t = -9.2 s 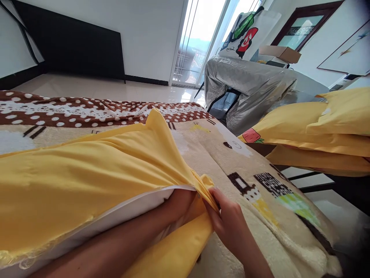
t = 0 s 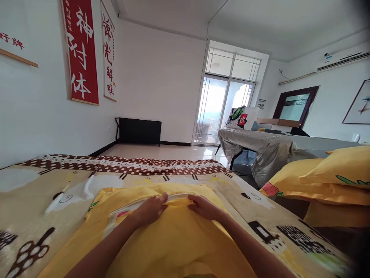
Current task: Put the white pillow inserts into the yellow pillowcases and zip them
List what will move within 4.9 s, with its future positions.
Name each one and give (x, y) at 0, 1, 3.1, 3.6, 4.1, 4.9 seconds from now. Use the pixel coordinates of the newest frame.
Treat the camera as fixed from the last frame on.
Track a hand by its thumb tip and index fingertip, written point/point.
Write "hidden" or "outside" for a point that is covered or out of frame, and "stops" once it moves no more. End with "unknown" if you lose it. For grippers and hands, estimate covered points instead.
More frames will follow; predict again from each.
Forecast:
yellow pillowcase with rabbit print: (168, 236) (160, 231) (174, 221) (184, 225) stops
white pillow insert: (173, 197) (161, 196) (170, 194) (167, 195) (172, 197) (175, 198)
left hand: (166, 205)/(166, 206) (109, 209)/(114, 209) unknown
right hand: (190, 206)/(190, 208) (207, 202)/(205, 205) (207, 199)/(203, 195) (218, 208)/(212, 206) (216, 202)/(214, 205) (215, 200)/(215, 204)

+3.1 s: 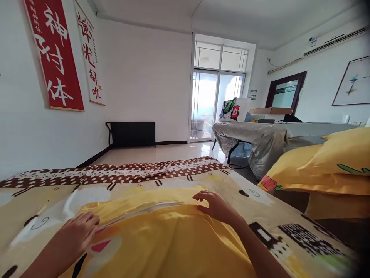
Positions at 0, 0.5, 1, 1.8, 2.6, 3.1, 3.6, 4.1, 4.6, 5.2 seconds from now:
yellow pillowcase with rabbit print: (162, 239) (174, 242) (173, 243) (175, 243) (173, 245) (175, 246) (175, 246) (177, 247) (175, 247) (173, 250)
white pillow insert: (156, 207) (152, 209) (158, 210) (162, 210) (161, 210) (162, 211) (156, 210) (149, 211) (134, 215) (154, 211)
right hand: (198, 208)/(193, 204) (211, 216)/(205, 215) (209, 209)/(207, 213) (208, 206)/(208, 212) (207, 207)/(207, 209) (208, 211)/(210, 213) (206, 205)/(199, 204) (200, 210)/(199, 214) (201, 210)/(201, 214) (200, 210)/(198, 213)

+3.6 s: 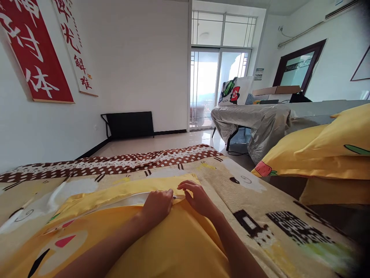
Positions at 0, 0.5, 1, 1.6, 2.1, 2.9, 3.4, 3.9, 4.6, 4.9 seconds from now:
yellow pillowcase with rabbit print: (149, 236) (151, 236) (148, 237) (145, 240) (130, 246) (124, 235) (122, 235) (122, 235) (135, 238) (137, 239)
white pillow insert: (133, 201) (125, 202) (106, 206) (130, 202) (87, 213) (103, 212) (101, 212) (95, 211) hidden hidden
left hand: (170, 197)/(169, 201) (162, 196)/(162, 200) (145, 199)/(145, 204) (125, 215)/(123, 221) (128, 203)/(132, 208) (137, 211)/(140, 212) (136, 205)/(139, 209) (134, 203)/(133, 208) (149, 197)/(148, 196) (147, 199)/(148, 200)
right hand: (186, 194)/(178, 194) (179, 199)/(179, 203) (180, 199)/(180, 203) (179, 199)/(177, 202) (148, 194)/(143, 198) (150, 206)/(147, 208) (155, 202)/(151, 200) (148, 195)/(153, 193) (153, 194)/(151, 191) (154, 194)/(151, 193)

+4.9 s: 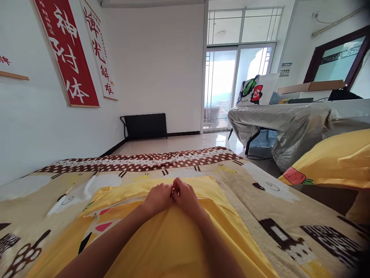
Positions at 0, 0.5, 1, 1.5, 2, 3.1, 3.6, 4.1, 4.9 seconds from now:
yellow pillowcase with rabbit print: (163, 232) (161, 232) (162, 231) (160, 232) (158, 233) (157, 236) (154, 236) (137, 233) (134, 230)
left hand: (170, 196)/(170, 197) (170, 195)/(171, 194) (169, 193)/(169, 198) (151, 192)/(149, 199) (145, 195)/(141, 202) (118, 202)/(112, 212) (114, 205)/(108, 214) (114, 202)/(111, 212) (106, 206)/(99, 214)
right hand: (176, 192)/(174, 191) (175, 191)/(173, 191) (176, 197)/(173, 199) (174, 194)/(172, 195) (159, 202)/(156, 198) (160, 203)/(156, 199) (160, 202)/(157, 198) (119, 203)/(120, 209) (118, 208)/(116, 210)

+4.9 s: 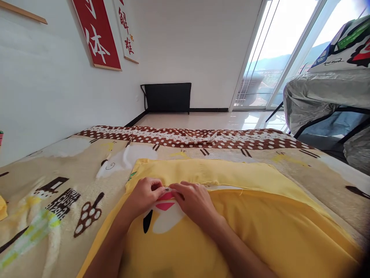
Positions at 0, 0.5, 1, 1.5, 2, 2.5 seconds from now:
left hand: (164, 188)/(157, 196) (153, 190)/(149, 198) (154, 189)/(150, 198) (146, 190)/(144, 197) (140, 191)/(140, 196) (138, 191)/(137, 195)
right hand: (175, 190)/(171, 191) (174, 191)/(171, 195) (176, 191)/(173, 195) (168, 204)/(157, 200) stops

